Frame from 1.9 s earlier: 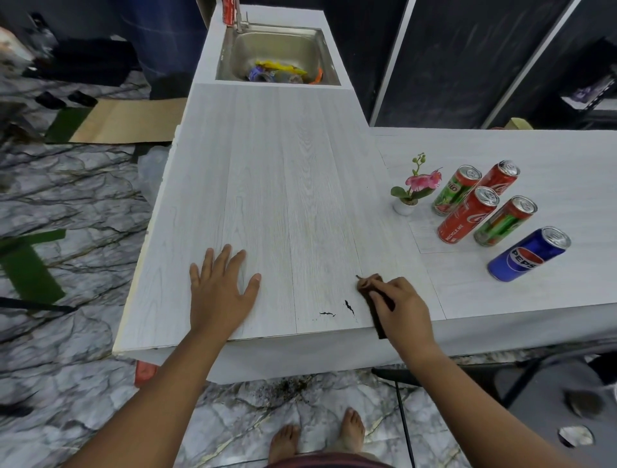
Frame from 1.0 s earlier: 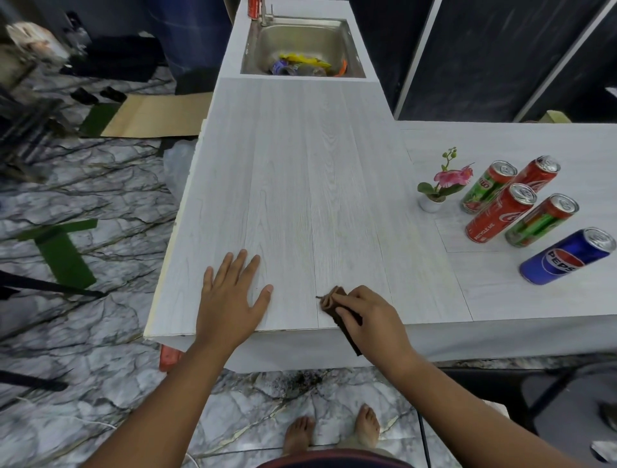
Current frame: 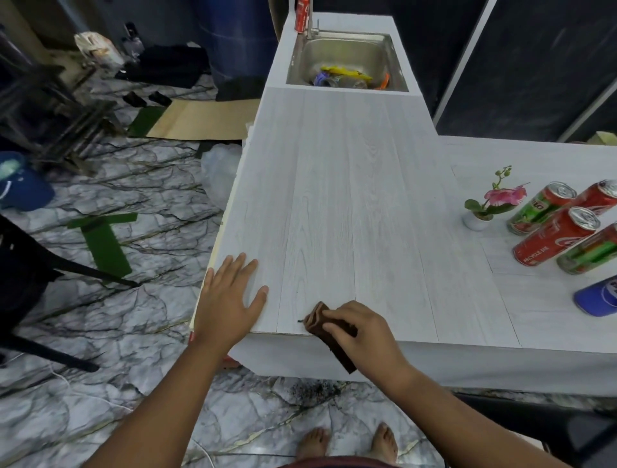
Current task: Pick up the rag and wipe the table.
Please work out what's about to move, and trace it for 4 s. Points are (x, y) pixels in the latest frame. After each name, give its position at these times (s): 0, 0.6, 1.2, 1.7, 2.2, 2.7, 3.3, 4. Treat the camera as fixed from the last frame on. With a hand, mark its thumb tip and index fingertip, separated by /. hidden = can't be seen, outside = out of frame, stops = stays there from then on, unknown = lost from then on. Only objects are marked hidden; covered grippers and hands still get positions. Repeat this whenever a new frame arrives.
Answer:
brown rag: (329, 333) (303, 285) (308, 289) (308, 321) (344, 275) (343, 325) (410, 297) (505, 345)
left hand: (262, 287)/(252, 261) (261, 287)/(252, 262) (262, 287)/(251, 262) (262, 288)/(252, 262) (262, 287)/(252, 262) (263, 287)/(253, 263) (390, 294)/(385, 260) (464, 326)/(472, 318)
right hand: (328, 327)/(323, 314) (309, 285)/(305, 274) (313, 282)/(312, 272) (313, 322)/(311, 313) (346, 267)/(346, 260) (346, 321)/(343, 313) (421, 299)/(425, 288) (515, 361)/(514, 349)

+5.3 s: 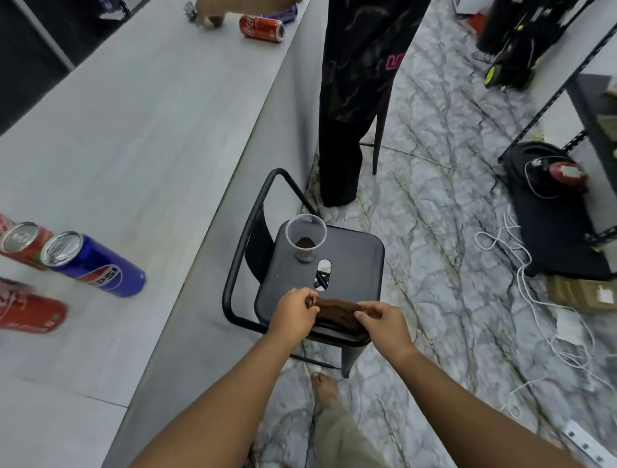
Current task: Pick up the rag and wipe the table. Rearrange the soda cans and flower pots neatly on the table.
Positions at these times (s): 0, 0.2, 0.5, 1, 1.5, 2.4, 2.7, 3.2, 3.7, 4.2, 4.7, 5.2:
brown rag: (337, 316) (337, 317) (338, 317) (306, 335) (300, 385) hidden hidden hidden hidden hidden hidden hidden
blue Pepsi can: (95, 264) (95, 264) (95, 264) (95, 264) (95, 264) (96, 264) (61, 287) outside outside outside stops
red Coca-Cola can: (27, 311) (27, 311) (27, 311) (27, 311) (27, 311) (1, 300) outside outside outside outside outside outside
left hand: (315, 308)/(316, 299) (312, 309)/(315, 297) (311, 311)/(309, 293) (266, 333)/(265, 310) (79, 416)/(71, 393) (24, 300)/outside (3, 337)/outside outside outside outside outside outside
right hand: (358, 315)/(356, 309) (359, 316)/(357, 310) (362, 314)/(363, 305) (303, 326)/(304, 313) (176, 367)/(178, 341) (73, 294)/(89, 248) (47, 321)/(50, 274) outside outside outside outside outside

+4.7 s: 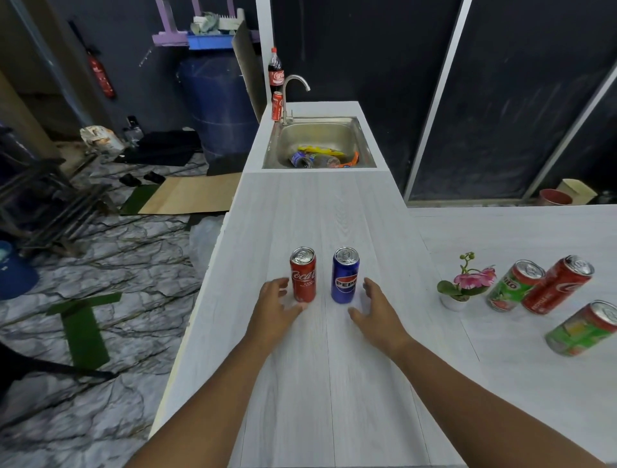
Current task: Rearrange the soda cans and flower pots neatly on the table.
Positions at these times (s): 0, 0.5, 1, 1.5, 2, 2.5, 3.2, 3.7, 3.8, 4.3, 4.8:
green and red Milo can: (515, 285) (515, 285) (515, 285) (518, 285) (509, 315) (405, 331) (264, 294) (259, 276) stops
green and red Milo can: (582, 328) (582, 328) (582, 328) (588, 327) (572, 331) (461, 331) (386, 287) (388, 275) stops
left hand: (306, 305)/(289, 281) (381, 358)/(375, 337) (502, 356)/(491, 327) (527, 313)/(497, 279) (508, 341)/(494, 311) (404, 355)/(389, 325) (277, 316)/(260, 297) (272, 295)/(257, 279) (272, 294)/(257, 278) (272, 296)/(258, 280) (286, 335)/(257, 310)
right hand: (349, 310)/(365, 279) (426, 354)/(445, 325) (549, 373)/(585, 362) (562, 345)/(590, 330) (549, 350)/(573, 335) (440, 354)/(458, 333) (375, 307)/(392, 289) (377, 295)/(392, 277) (377, 293)/(392, 276) (377, 294)/(393, 277) (380, 318)/(408, 294)

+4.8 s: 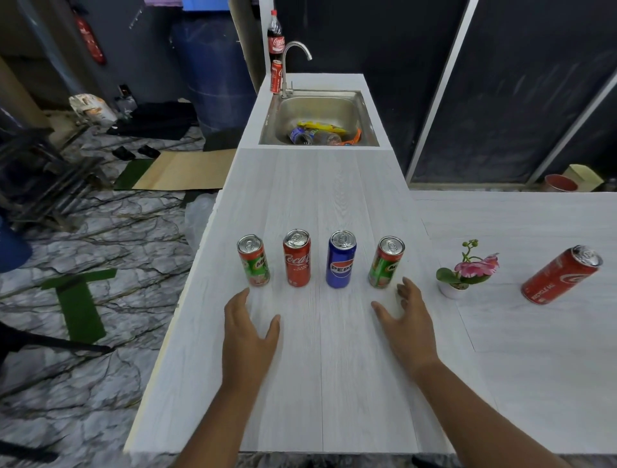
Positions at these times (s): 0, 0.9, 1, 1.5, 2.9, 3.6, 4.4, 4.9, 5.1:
red Coca-Cola can: (560, 275) (560, 275) (560, 275) (560, 276) (225, 297) (206, 259) stops
left hand: (277, 319)/(248, 293) (440, 354)/(429, 332) (443, 353)/(431, 332) (439, 352)/(430, 332) (202, 361)/(196, 342) (204, 360)/(197, 340) (207, 362)/(205, 348) (318, 354)/(313, 336) (356, 342)/(351, 325)
right hand: (375, 304)/(405, 280) (524, 327)/(556, 315) (544, 310)/(585, 302) (547, 286)/(568, 277) (214, 315)/(229, 286) (195, 276)/(214, 253) (290, 356)/(303, 327) (389, 338)/(403, 315) (419, 329)/(435, 312)

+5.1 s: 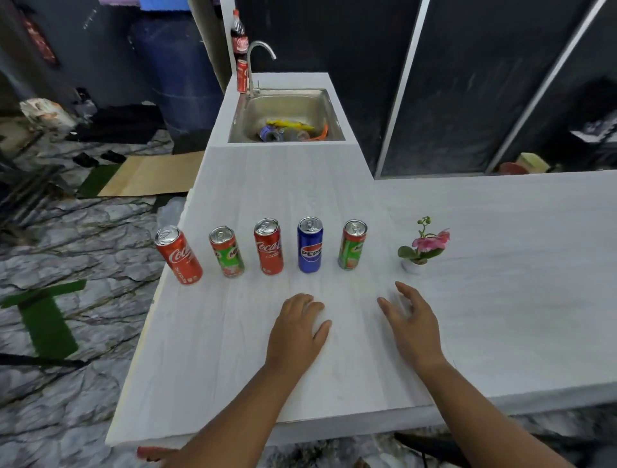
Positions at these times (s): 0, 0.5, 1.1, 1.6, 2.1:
small white pot with pink flowers: (419, 251) (419, 252) (401, 270) (324, 291) (275, 293)
left hand: (328, 319)/(323, 305) (341, 305)/(337, 292) (325, 313)/(323, 298) (225, 346)/(224, 327) (208, 349)/(207, 334)
right hand: (383, 301)/(398, 285) (411, 266)/(422, 270) (396, 289)/(403, 283) (316, 314)/(326, 301) (267, 315)/(280, 300)

